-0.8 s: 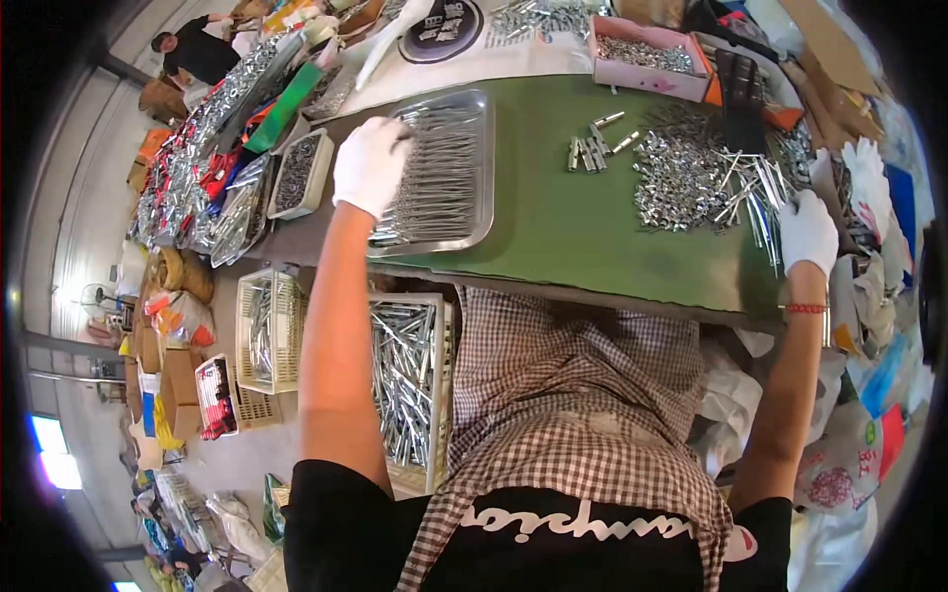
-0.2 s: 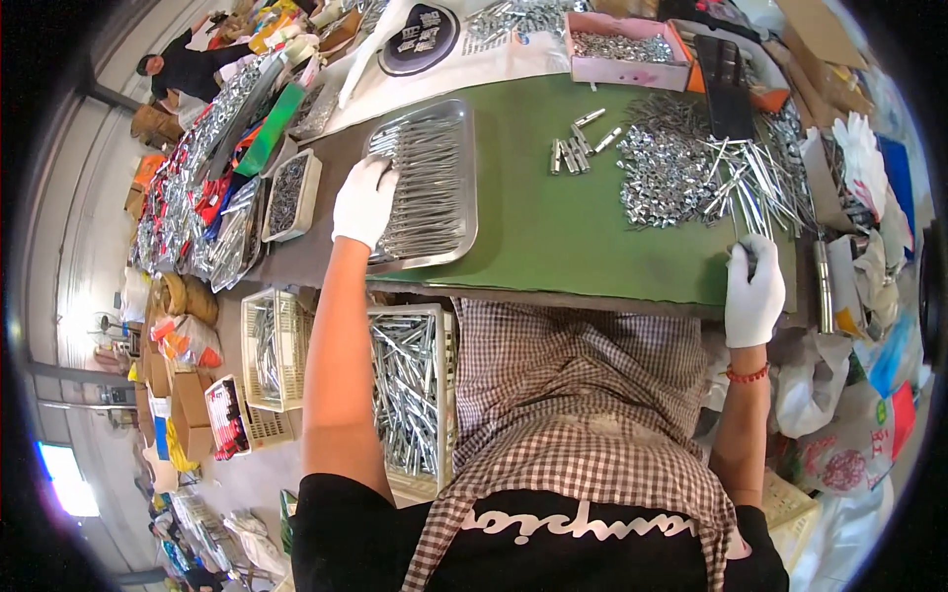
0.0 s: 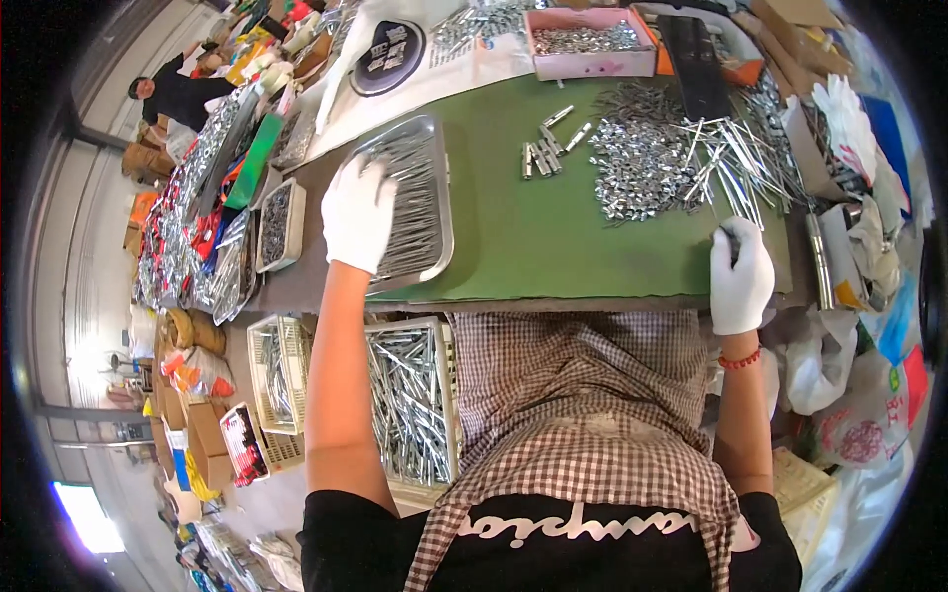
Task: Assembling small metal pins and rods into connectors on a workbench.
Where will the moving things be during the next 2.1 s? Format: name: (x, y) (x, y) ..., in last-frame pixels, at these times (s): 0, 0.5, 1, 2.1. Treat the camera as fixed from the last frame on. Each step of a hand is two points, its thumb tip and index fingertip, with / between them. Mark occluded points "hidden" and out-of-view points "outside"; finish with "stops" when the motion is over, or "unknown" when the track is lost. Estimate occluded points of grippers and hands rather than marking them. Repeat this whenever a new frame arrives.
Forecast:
thin metal rod: (717, 218) (696, 227) (690, 217) (680, 274)
left hand: (394, 179)/(384, 163) (450, 141)/(438, 122) (479, 205)/(471, 192) (637, 285)/(638, 273)
right hand: (722, 233)/(728, 225) (704, 238)/(710, 232) (698, 237)/(702, 235) (705, 275)/(705, 271)

